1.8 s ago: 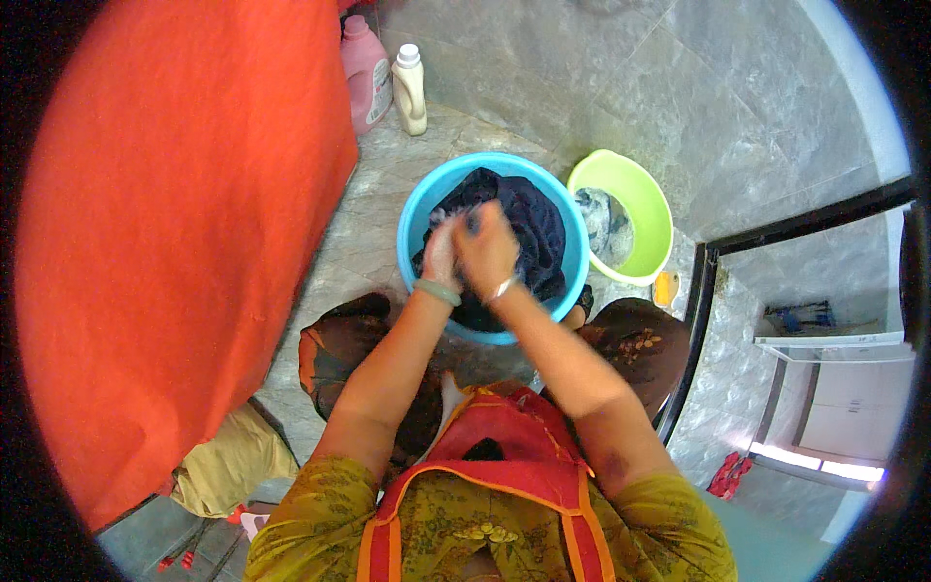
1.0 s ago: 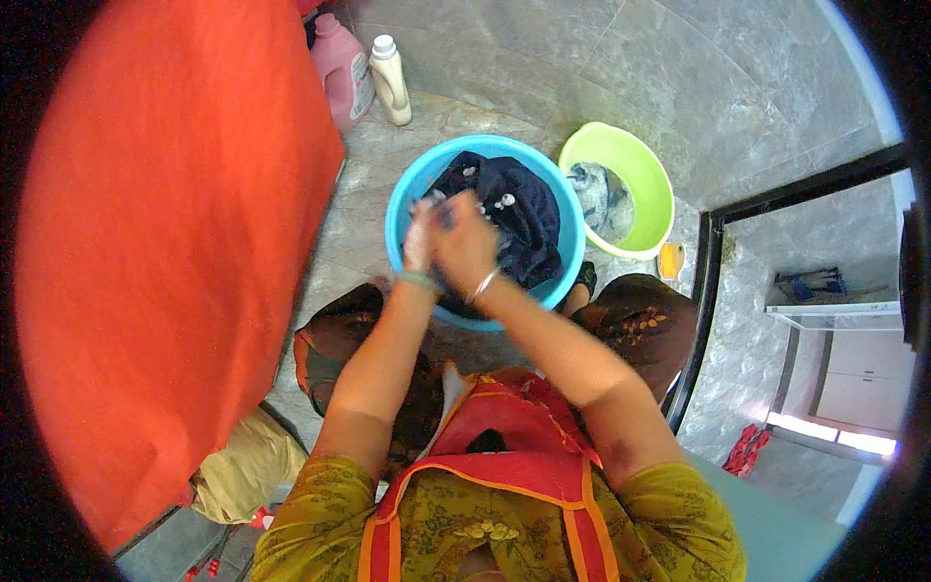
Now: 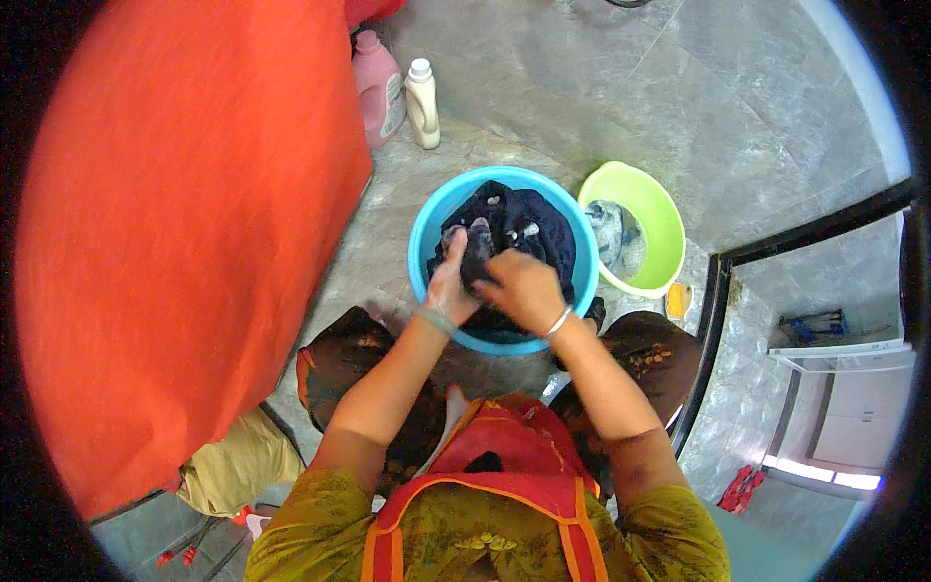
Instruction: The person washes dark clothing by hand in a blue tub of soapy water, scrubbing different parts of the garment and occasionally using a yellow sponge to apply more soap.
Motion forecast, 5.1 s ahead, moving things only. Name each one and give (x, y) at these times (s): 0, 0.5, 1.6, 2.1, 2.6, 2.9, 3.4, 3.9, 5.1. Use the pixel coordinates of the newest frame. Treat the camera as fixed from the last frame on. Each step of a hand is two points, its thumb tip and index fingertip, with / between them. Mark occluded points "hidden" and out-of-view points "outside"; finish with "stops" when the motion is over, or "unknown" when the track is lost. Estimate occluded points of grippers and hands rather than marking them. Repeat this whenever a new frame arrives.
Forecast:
dark navy garment: (506, 240) (511, 275) (528, 264) (520, 256) (524, 258) (504, 257) (524, 261) (510, 278) (518, 274)
left hand: (464, 235)/(486, 232) (473, 229)/(479, 221) (477, 237)/(492, 233) (438, 222)/(457, 222) (445, 222)/(465, 223) (436, 187)/(459, 183) (477, 245)/(492, 252) (499, 251)/(504, 241) (480, 228)/(497, 222)
right hand: (481, 288)/(496, 276) (495, 213)/(507, 215) (498, 216)/(506, 220) (453, 242)/(464, 246) (455, 234)/(462, 245) (514, 246)/(511, 237) (567, 253)/(572, 230) (516, 224)/(529, 230) (500, 218)/(507, 220)

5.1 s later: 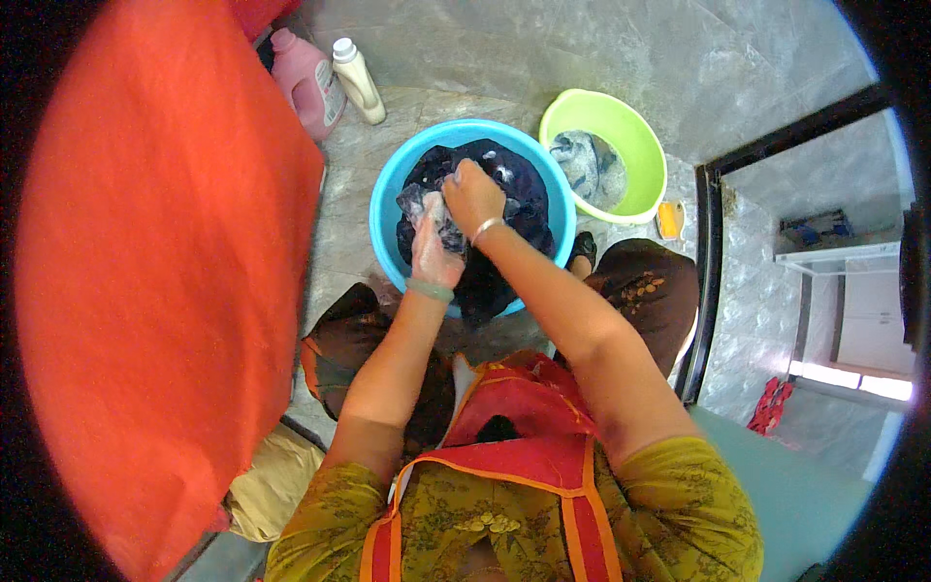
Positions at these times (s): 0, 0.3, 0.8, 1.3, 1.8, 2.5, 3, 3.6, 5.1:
dark navy garment: (483, 233) (469, 241) (459, 220) (459, 188) (469, 207) (473, 209) (468, 200) (474, 204) (475, 192)
left hand: (429, 196)/(447, 185) (423, 193)/(436, 178) (355, 183)/(364, 166) (453, 220)/(461, 214) (482, 219)/(485, 215) (402, 167)/(429, 152) (447, 194)/(493, 194) (419, 210)/(441, 200) (461, 195)/(480, 189)
right hand: (449, 180)/(458, 180) (447, 170)/(455, 173) (527, 220)/(531, 215) (446, 211)/(454, 207) (492, 173)/(505, 171) (499, 246)/(515, 208) (498, 241)/(483, 215) (412, 250)/(420, 223) (477, 248)/(467, 219)

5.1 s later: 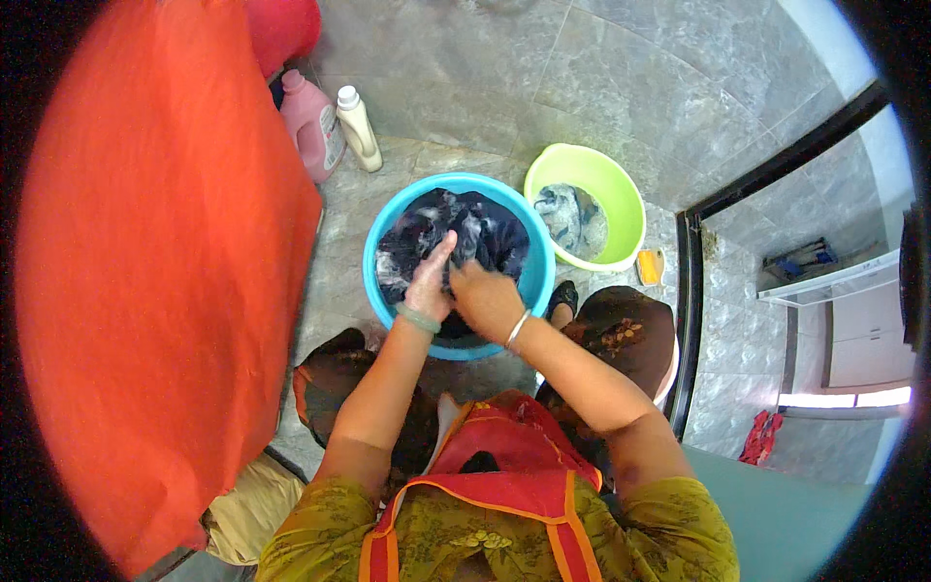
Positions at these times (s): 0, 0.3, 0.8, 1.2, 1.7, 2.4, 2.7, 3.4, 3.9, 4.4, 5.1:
dark navy garment: (463, 240) (453, 247) (461, 236) (460, 244) (460, 261) (443, 252) (440, 257) (446, 263) (469, 269) (481, 262) (455, 267)
left hand: (450, 241)/(467, 237) (439, 250)/(444, 249) (440, 242)/(457, 240) (435, 238)/(451, 237) (380, 230)/(405, 219) (459, 287)/(447, 265) (467, 270)/(472, 281) (422, 241)/(411, 225) (451, 279)/(448, 255) (428, 213)/(449, 208) (406, 225)/(407, 224)
right hand: (462, 292)/(455, 265) (427, 287)/(443, 291) (442, 245)/(451, 254) (443, 236)/(449, 243) (502, 287)/(507, 276) (453, 252)/(463, 251) (461, 240)/(477, 247) (445, 215)/(454, 209) (474, 236)/(485, 249) (618, 220)/(613, 218) (636, 275)/(649, 268)

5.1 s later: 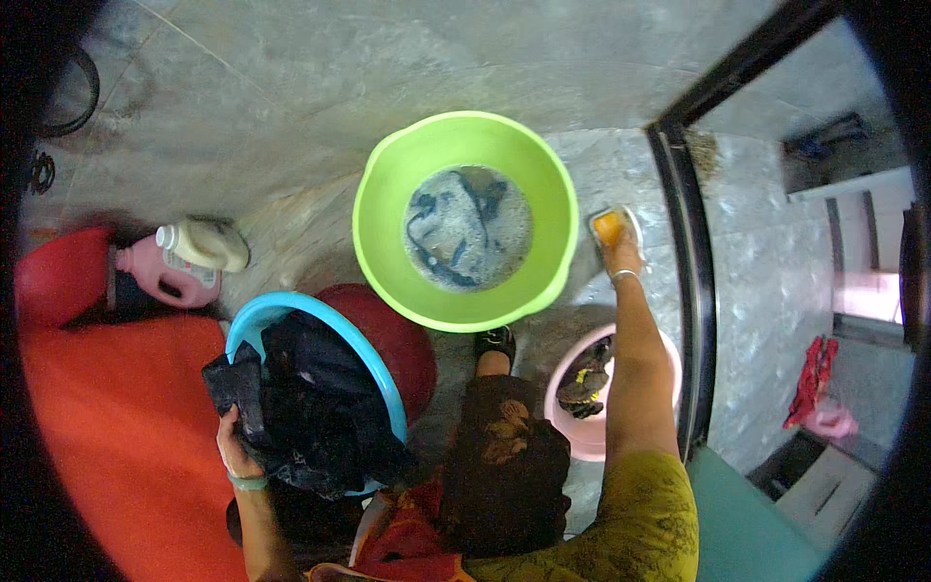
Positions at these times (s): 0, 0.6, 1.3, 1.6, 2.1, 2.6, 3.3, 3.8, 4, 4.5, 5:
dark navy garment: (308, 404) (304, 414) (306, 452) (297, 458) (283, 462) (263, 450) (263, 468) (277, 476) (276, 468) (258, 491) (281, 481)
yellow soap bar: (607, 228) (615, 220) (243, 387) (247, 368) (257, 336) (316, 399) (287, 443) (314, 390) (287, 367) (252, 439) (326, 411)
left hand: (232, 407)/(240, 393) (219, 408)/(230, 390) (231, 405)/(239, 375) (250, 421)/(252, 390) (249, 432)/(228, 415) (294, 462)/(265, 421) (239, 429)/(248, 406) (310, 461)/(288, 446) (320, 452)/(311, 437) (221, 439)/(228, 415) (284, 453)/(273, 410)
right hand: (607, 242)/(625, 224) (607, 231)/(619, 216) (227, 420)/(200, 379) (231, 398)/(225, 358) (231, 364)/(255, 319) (274, 410)/(277, 374) (261, 476)/(251, 436) (236, 393)/(256, 359) (216, 368)/(244, 311) (233, 492)/(205, 455) (230, 406)/(257, 375)

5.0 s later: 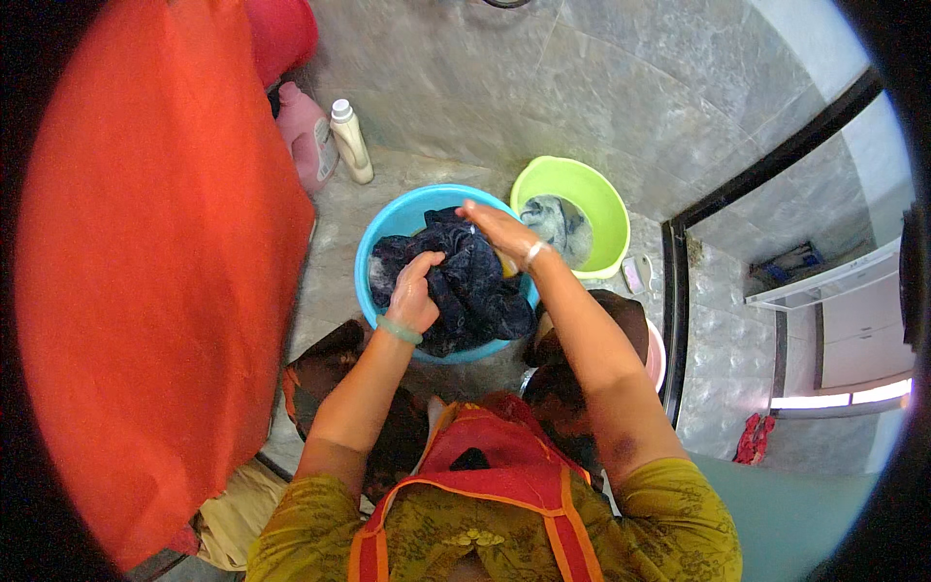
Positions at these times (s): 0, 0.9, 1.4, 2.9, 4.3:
dark navy garment: (458, 284) (448, 266) (450, 283) (479, 272) (479, 258)
yellow soap bar: (503, 258) hidden hidden (628, 213) (634, 267)
left hand: (443, 279)/(444, 247) (428, 239)/(451, 238) (439, 247)/(459, 232) (425, 260)/(435, 244) (462, 215)/(457, 189)
right hand: (467, 204)/(459, 213) (445, 332)/(435, 323) (435, 230)/(452, 206) (650, 185)/(643, 182) (480, 167)/(473, 173)

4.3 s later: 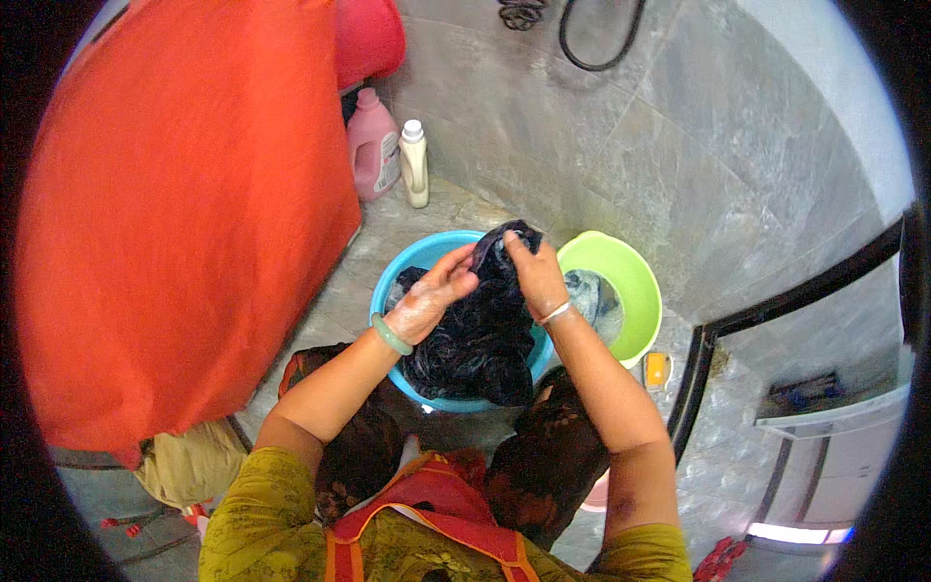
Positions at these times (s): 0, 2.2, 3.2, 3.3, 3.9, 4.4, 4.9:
dark navy garment: (477, 323) (459, 321) (435, 324) (458, 316) (469, 335) (454, 312) (451, 309)
left hand: (474, 277)/(481, 248) (430, 257)/(450, 238) (444, 282)/(459, 278) (434, 262)/(444, 267) (469, 257)/(482, 265) (462, 272)/(509, 300) (479, 300)/(489, 299)
right hand: (510, 233)/(502, 236) (415, 297)/(418, 267) (453, 264)/(456, 273) (430, 285)/(437, 290) (494, 236)/(493, 255) (494, 250)/(502, 233) (493, 254)/(501, 258)

